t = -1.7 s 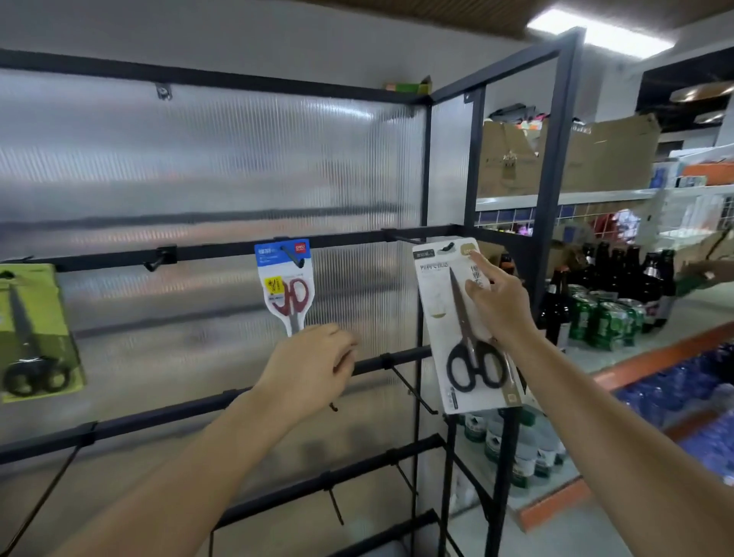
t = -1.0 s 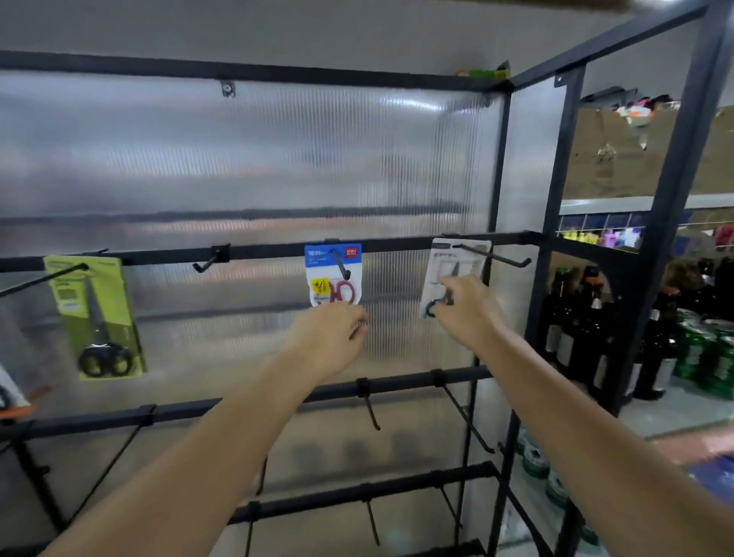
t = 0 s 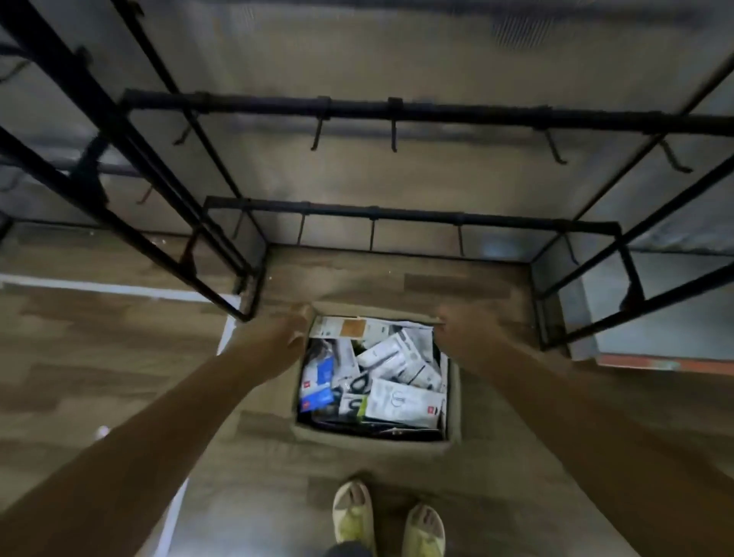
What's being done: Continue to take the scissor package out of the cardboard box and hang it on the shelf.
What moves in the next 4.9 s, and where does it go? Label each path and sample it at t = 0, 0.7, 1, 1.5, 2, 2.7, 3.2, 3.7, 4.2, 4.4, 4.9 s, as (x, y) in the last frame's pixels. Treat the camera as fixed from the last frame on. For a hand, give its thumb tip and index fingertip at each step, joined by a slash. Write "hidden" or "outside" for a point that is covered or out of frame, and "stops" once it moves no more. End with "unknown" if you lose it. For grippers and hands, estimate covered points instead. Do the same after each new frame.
white and orange scissor pack: hidden hidden (392, 354) (386, 357) (373, 377) (419, 284) outside hidden hidden hidden hidden
pack of blue-handled scissors: (405, 403) (405, 403) (405, 403) (397, 403) (386, 407) (423, 349) (420, 165) hidden hidden hidden hidden
green scissor pack: hidden (363, 408) (363, 408) (363, 408) (357, 408) (375, 353) (274, 161) hidden hidden hidden hidden
white pack of black scissors: hidden hidden hidden hidden hidden (350, 310) (200, 28) hidden hidden hidden hidden
white pack of black scissors: hidden hidden hidden hidden hidden (359, 285) outside hidden hidden hidden hidden
left hand: (302, 327)/(305, 320) (343, 377)/(346, 376) (344, 379)/(347, 373) (345, 383)/(346, 376) (332, 389)/(338, 382) (359, 361)/(345, 362) (354, 199)/(298, 149) unknown
right hand: (435, 322)/(429, 317) (378, 360)/(382, 332) (390, 378)/(397, 367) (400, 407)/(409, 363) (388, 413)/(396, 386) (413, 345)/(412, 330) (395, 174)/(393, 109) unknown

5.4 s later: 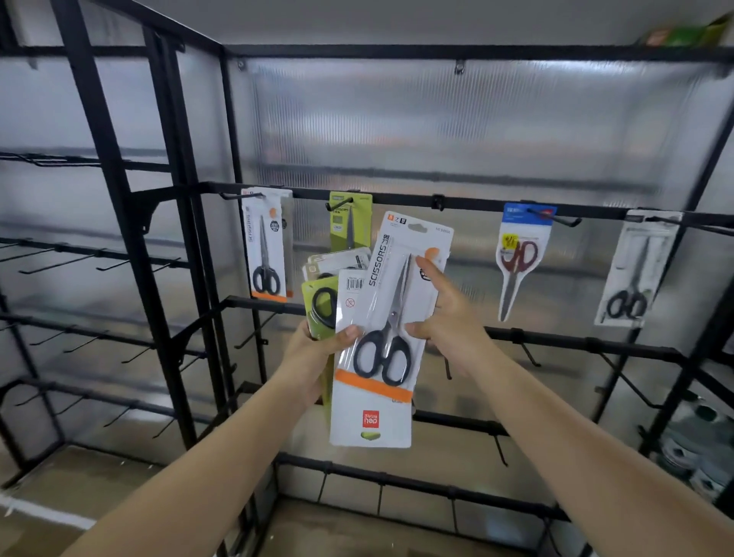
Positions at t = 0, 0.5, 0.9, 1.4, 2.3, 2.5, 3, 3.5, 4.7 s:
white and orange scissor pack: (396, 306) (399, 306) (262, 293) (211, 283) (252, 264) (258, 252) (262, 234) stops
pack of blue-handled scissors: (369, 373) (341, 357) (200, 353) (146, 333) (148, 328) (160, 319) (210, 314) (209, 267) (397, 314)
green scissor pack: (323, 322) (292, 325) (135, 330) (80, 310) (83, 299) (95, 293) (151, 310) (187, 335) (311, 330)
white pack of black scissors: (335, 265) (305, 274) (148, 268) (88, 253) (91, 247) (104, 238) (148, 244) (172, 257) (314, 256)
left hand: (359, 332)/(354, 312) (328, 334)/(325, 322) (178, 333)/(185, 316) (122, 309)/(124, 299) (124, 303)/(120, 292) (137, 296)/(130, 286) (172, 287)/(190, 283) (183, 302)/(188, 304) (324, 312)/(323, 299)
right hand: (401, 328)/(412, 255) (414, 321)/(405, 255) (270, 309)/(264, 229) (210, 296)/(211, 221) (242, 266)/(251, 205) (249, 258)/(258, 203) (217, 303)/(215, 293) (240, 269)/(209, 261) (417, 304)/(408, 277)

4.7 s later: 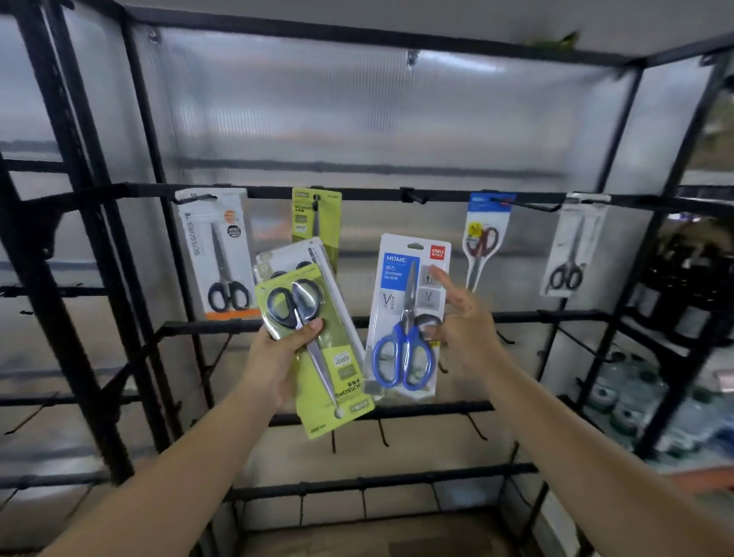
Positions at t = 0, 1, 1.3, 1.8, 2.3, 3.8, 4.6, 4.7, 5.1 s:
pack of blue-handled scissors: (407, 317) (410, 249) (407, 238) stops
green scissor pack: (315, 350) (344, 314) (355, 313) (378, 307) (392, 319) (315, 276) (318, 241) stops
white pack of black scissors: (300, 264) (334, 228) (334, 228) (349, 322) (339, 345) (225, 345) (238, 316) (236, 312) (278, 312)
white pack of black scissors: hidden hidden hidden hidden (350, 249) (195, 239) (185, 213) (172, 212) (262, 269)
left hand: (323, 327)/(315, 311) (361, 284)/(347, 273) (368, 287)/(358, 276) (350, 291)/(350, 289) (343, 317)/(346, 311) (215, 325)/(214, 315) (223, 297)/(222, 287) (217, 287)/(219, 278) (208, 308)/(224, 291)
right hand: (427, 303)/(421, 276) (418, 243)/(420, 203) (379, 322)/(391, 296) (406, 314)/(411, 297) (416, 301)/(393, 282) (346, 279)/(327, 201) (291, 273)/(295, 269) (287, 323)/(283, 328) (343, 314)/(337, 302)

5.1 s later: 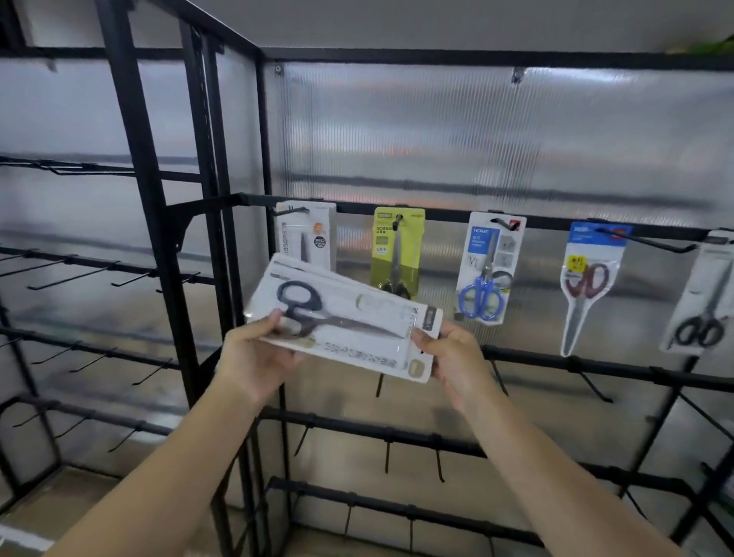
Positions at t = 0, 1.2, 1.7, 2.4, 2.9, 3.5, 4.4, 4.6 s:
white pack of black scissors: (347, 324) (606, 373) outside outside outside (683, 305) stops
white pack of black scissors: (338, 281) (582, 363) outside outside outside outside outside outside
left hand: (287, 312)/(302, 298) (600, 433)/(605, 412) (697, 411)/(699, 390) (730, 396)/(729, 382) (726, 382)/(727, 370) outside outside/(724, 321) (674, 337)/(660, 327)
right hand: (409, 336)/(405, 324) (631, 428)/(680, 351) outside outside outside outside outside outside/(729, 325)

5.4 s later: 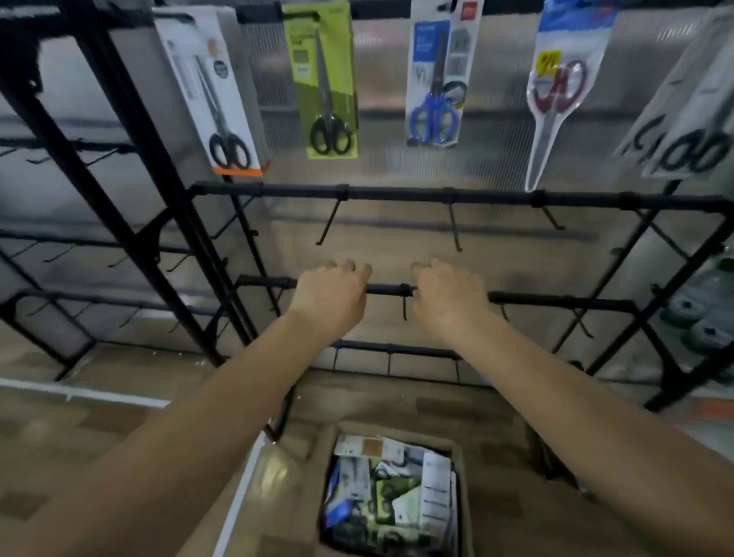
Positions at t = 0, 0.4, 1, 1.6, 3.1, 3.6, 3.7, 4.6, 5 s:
green scissor pack: hidden hidden (385, 500) (385, 500) (394, 519) (391, 517) (390, 511) (385, 451) (397, 373)
green scissor pack: hidden hidden (371, 509) (371, 509) (372, 536) (374, 528) (375, 521) (366, 434) (368, 350)
white pack of black scissors: hidden hidden hidden hidden hidden (370, 505) (373, 492) (391, 394) (409, 296)
left hand: (360, 280)/(360, 268) (335, 381)/(338, 370) (344, 492)/(348, 484) (334, 503)/(343, 483) (334, 516)/(343, 481) (333, 526)/(342, 499) (334, 522)/(340, 500) (384, 455)/(368, 444) (388, 380)/(388, 365)
right hand: (418, 289)/(414, 272) (411, 400)/(411, 389) (404, 506)/(396, 481) (393, 516)/(393, 483) (362, 546)/(363, 513) (374, 515)/(373, 510) (373, 505)/(372, 490) (375, 408)/(378, 401) (391, 308)/(387, 306)

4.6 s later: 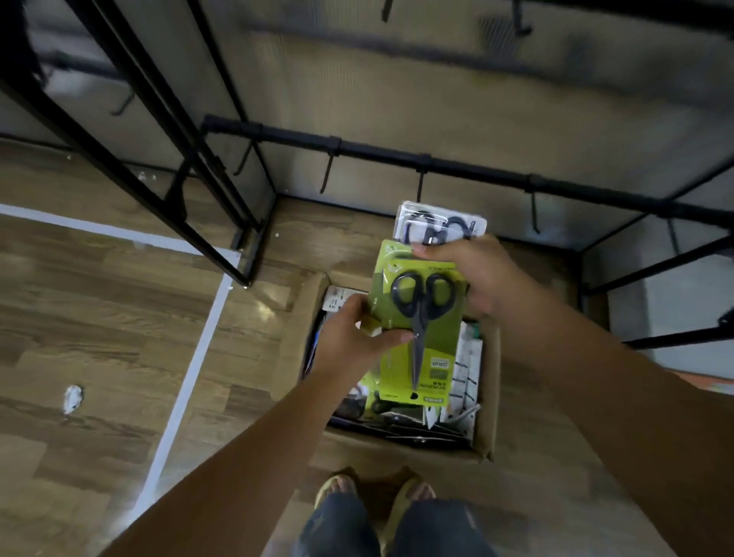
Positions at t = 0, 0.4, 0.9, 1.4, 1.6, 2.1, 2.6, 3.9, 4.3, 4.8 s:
left hand: (412, 336)/(382, 315) (702, 58)/outside unknown

